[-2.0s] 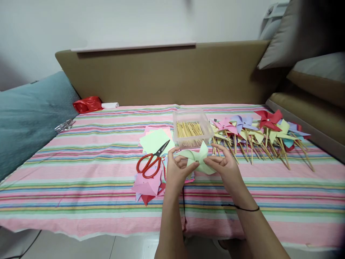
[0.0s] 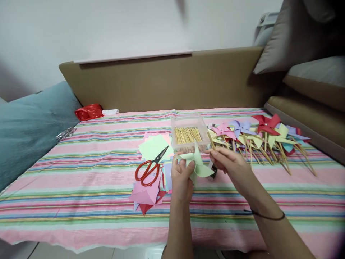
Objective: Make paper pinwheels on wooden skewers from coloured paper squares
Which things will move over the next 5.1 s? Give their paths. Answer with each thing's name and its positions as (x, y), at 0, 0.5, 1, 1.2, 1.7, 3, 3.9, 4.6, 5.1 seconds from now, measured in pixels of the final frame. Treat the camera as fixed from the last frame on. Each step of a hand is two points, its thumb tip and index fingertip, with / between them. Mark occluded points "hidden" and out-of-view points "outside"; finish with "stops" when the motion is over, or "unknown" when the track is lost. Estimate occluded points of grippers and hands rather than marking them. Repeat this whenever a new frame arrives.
light green paper pinwheel: (196, 163) (217, 167) (209, 169) (210, 174) (220, 177) (218, 178) (222, 176) (204, 158) (205, 156)
wooden skewer: (205, 151) (229, 157) (225, 165) (232, 166) (231, 170) (233, 171) (233, 174) (216, 174) (217, 173)
left hand: (195, 160)/(184, 154) (217, 166)/(198, 155) (217, 164)/(202, 150) (219, 167)/(203, 150) (221, 167)/(196, 146) (220, 165)/(196, 148) (222, 169)/(200, 153) (205, 156)/(187, 155) (210, 156)/(189, 152)
right hand: (212, 150)/(206, 154) (227, 163)/(221, 161) (235, 168)/(231, 174) (235, 173)/(231, 178) (236, 173)/(232, 179) (243, 175)/(232, 170) (239, 178)/(228, 173) (227, 184)/(223, 186) (227, 184)/(224, 188)

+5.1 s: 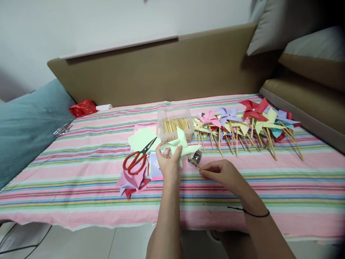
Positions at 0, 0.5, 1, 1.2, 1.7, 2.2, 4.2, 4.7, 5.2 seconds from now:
light green paper pinwheel: (180, 145) (184, 141) (185, 142) (191, 136) (190, 138) (188, 138) (280, 118) stops
wooden skewer: (193, 162) (198, 156) (200, 156) (203, 152) (202, 154) (200, 156) hidden hidden hidden
small packet with white label: (160, 162) (160, 162) (160, 162) (160, 162) (160, 162) (160, 162) (160, 162) (162, 160) (139, 158)
left hand: (183, 145)/(166, 143) (186, 147)/(171, 134) (190, 149)/(181, 137) (190, 148)/(176, 132) (186, 146)/(179, 143) (195, 148)/(189, 146) (154, 143)/(152, 144) (166, 165)/(161, 158) (142, 155)/(143, 157)
right hand: (200, 171)/(199, 175) (204, 166)/(203, 170) (207, 169)/(204, 167) (209, 164)/(208, 167) (209, 165)/(207, 165) (204, 167)/(202, 168) unknown

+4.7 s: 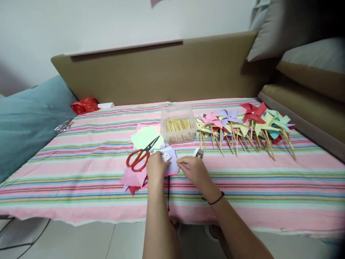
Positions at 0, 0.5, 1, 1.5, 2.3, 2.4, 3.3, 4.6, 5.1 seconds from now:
lavender paper square: (170, 162) (170, 162) (170, 162) (161, 164) (164, 157) (164, 155) (179, 147) (200, 151) (199, 154)
small packet with white label: (166, 157) (145, 154) (142, 155) (142, 156) (150, 159) (152, 159) hidden (167, 158) (167, 158)
left hand: (170, 163)/(165, 156) (148, 151)/(148, 154) (147, 152)/(147, 155) (146, 153)/(146, 155) (155, 154)/(152, 160) (157, 156)/(154, 160) (163, 141)/(176, 146) (196, 156)/(186, 151) (196, 151)/(186, 148)
right hand: (180, 164)/(175, 164) (173, 171)/(170, 169) (174, 170)/(171, 171) (176, 171)/(171, 170) (179, 158)/(178, 160) (180, 156)/(180, 158) (201, 151)/(199, 152) (206, 157)/(207, 159) (202, 156)/(205, 156)

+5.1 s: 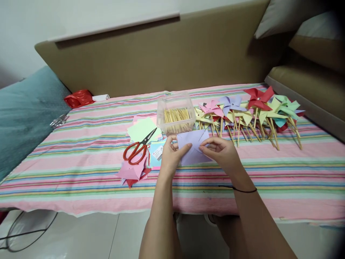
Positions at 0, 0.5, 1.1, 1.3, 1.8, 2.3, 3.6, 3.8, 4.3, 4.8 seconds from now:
lavender paper square: (194, 147) (193, 146) (193, 146) (193, 146) (190, 144) (195, 153) (196, 162) stops
left hand: (192, 143)/(182, 140) (197, 146)/(181, 139) (197, 145)/(181, 139) (196, 145)/(181, 138) (194, 143)/(178, 138) (182, 138)/(174, 137) (196, 154)/(189, 149) stops
right hand: (199, 148)/(202, 147) (198, 148)/(201, 148) (199, 147)/(201, 147) (198, 147)/(200, 147) (196, 143)/(207, 127) (198, 149)/(208, 129) (197, 156)/(203, 132) (196, 155)/(202, 133) (194, 155)/(201, 134) (194, 155)/(200, 135)

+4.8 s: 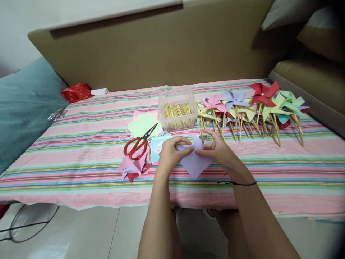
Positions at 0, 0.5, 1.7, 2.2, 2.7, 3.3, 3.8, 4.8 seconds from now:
lavender paper square: (195, 156) (196, 148) (198, 142) (200, 141) (199, 141) (199, 141) (198, 141) (195, 140)
left hand: (195, 148)/(191, 146) (187, 136)/(178, 130) (187, 135)/(173, 130) (191, 136)/(182, 132) (197, 140)/(188, 137) (199, 136)/(190, 138) (198, 135)/(188, 137) (195, 134)/(179, 134)
right hand: (196, 151)/(202, 131) (200, 143)/(209, 127) (201, 138)/(214, 125) (203, 136)/(217, 126) (202, 137)/(214, 125) (201, 137)/(214, 125) (200, 136)/(213, 125) (200, 135)/(210, 124)

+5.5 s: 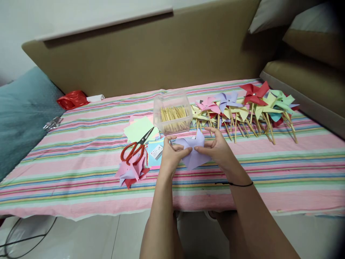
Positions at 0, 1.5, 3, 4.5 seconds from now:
lavender paper square: (193, 150) (184, 134) (186, 136) (166, 141)
left hand: (194, 147)/(176, 139) (185, 137)/(165, 139) (187, 137)/(168, 137) (163, 141)/(147, 141)
right hand: (194, 147)/(204, 129) (188, 139)/(192, 138) (189, 138)/(206, 130) (198, 143)/(197, 147)

